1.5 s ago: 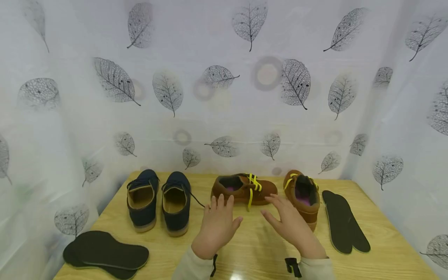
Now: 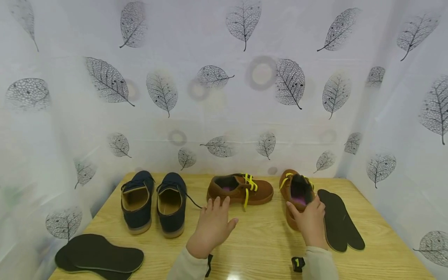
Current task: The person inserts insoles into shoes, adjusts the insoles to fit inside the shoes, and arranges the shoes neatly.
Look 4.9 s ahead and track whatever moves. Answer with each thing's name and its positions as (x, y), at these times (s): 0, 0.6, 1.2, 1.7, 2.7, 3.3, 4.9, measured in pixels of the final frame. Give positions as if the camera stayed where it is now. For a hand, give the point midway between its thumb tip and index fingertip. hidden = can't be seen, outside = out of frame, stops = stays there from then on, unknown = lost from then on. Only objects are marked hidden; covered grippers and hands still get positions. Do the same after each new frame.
brown shoe with yellow laces: (297, 194) (297, 195) (297, 196) (295, 196) (294, 205) (291, 214) (285, 234)
right hand: (304, 199) (304, 205) (304, 206) (302, 207) (300, 219) (298, 230) (294, 253)

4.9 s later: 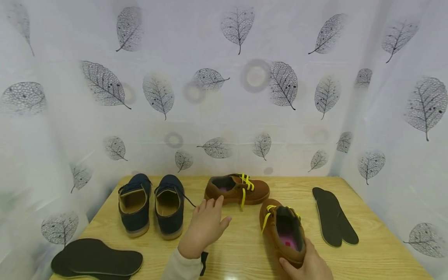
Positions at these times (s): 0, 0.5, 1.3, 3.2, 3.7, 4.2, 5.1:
brown shoe with yellow laces: (283, 231) (278, 232) (273, 232) (275, 238) stops
right hand: (291, 249) (285, 251) (279, 252) unknown

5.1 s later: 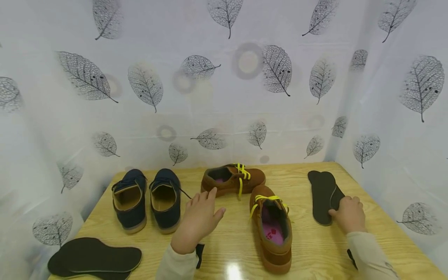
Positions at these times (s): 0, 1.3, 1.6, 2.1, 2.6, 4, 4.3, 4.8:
black insole: (335, 196) (326, 176) (307, 172) (283, 179) (254, 194) (255, 205) (254, 208) (257, 211)
left hand: (221, 200) (222, 200) (223, 200) (225, 198) (231, 191) (244, 204) (249, 208) (255, 213)
right hand: (338, 209) (334, 191) (319, 188) (295, 195) (273, 210) (254, 208) (252, 208) (258, 214)

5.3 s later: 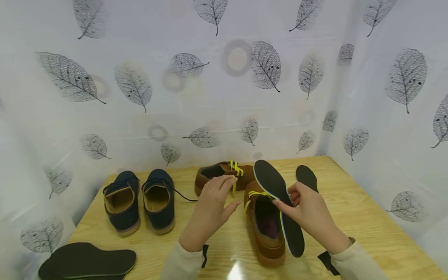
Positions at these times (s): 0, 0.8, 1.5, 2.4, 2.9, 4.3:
black insole: (283, 205) (293, 243) (283, 238) (268, 228) (268, 233) (270, 226)
left hand: (239, 192) (262, 197) stops
right hand: (281, 200) (294, 243) (279, 229) (267, 216) (263, 223) (272, 243)

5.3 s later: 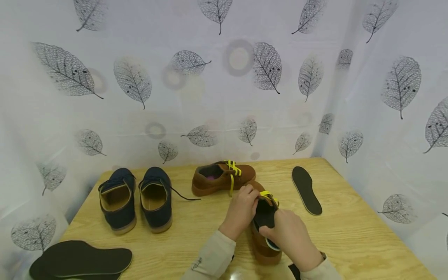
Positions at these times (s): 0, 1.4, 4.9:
right hand: (269, 234) (265, 226) (264, 226)

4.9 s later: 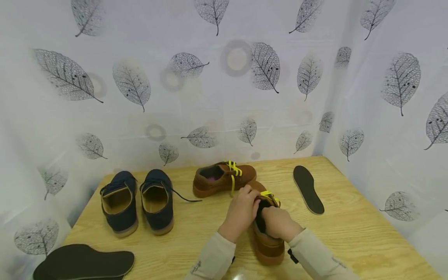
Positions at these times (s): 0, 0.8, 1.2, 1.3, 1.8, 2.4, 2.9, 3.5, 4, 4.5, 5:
brown shoe with yellow laces: (225, 179) (225, 179) (225, 179) (225, 179) (225, 179) (225, 179) (226, 178) (226, 180) (224, 187) (224, 194) (226, 202)
left hand: (260, 199) (252, 210) (257, 211) (257, 211) (255, 213) (224, 191) (208, 167) (207, 173) (208, 181) (213, 189) (215, 199)
right hand: (266, 226) (278, 211) (281, 210) (281, 208) (263, 192) (256, 190) (266, 186) (269, 186) (269, 187) (272, 186) (278, 185)

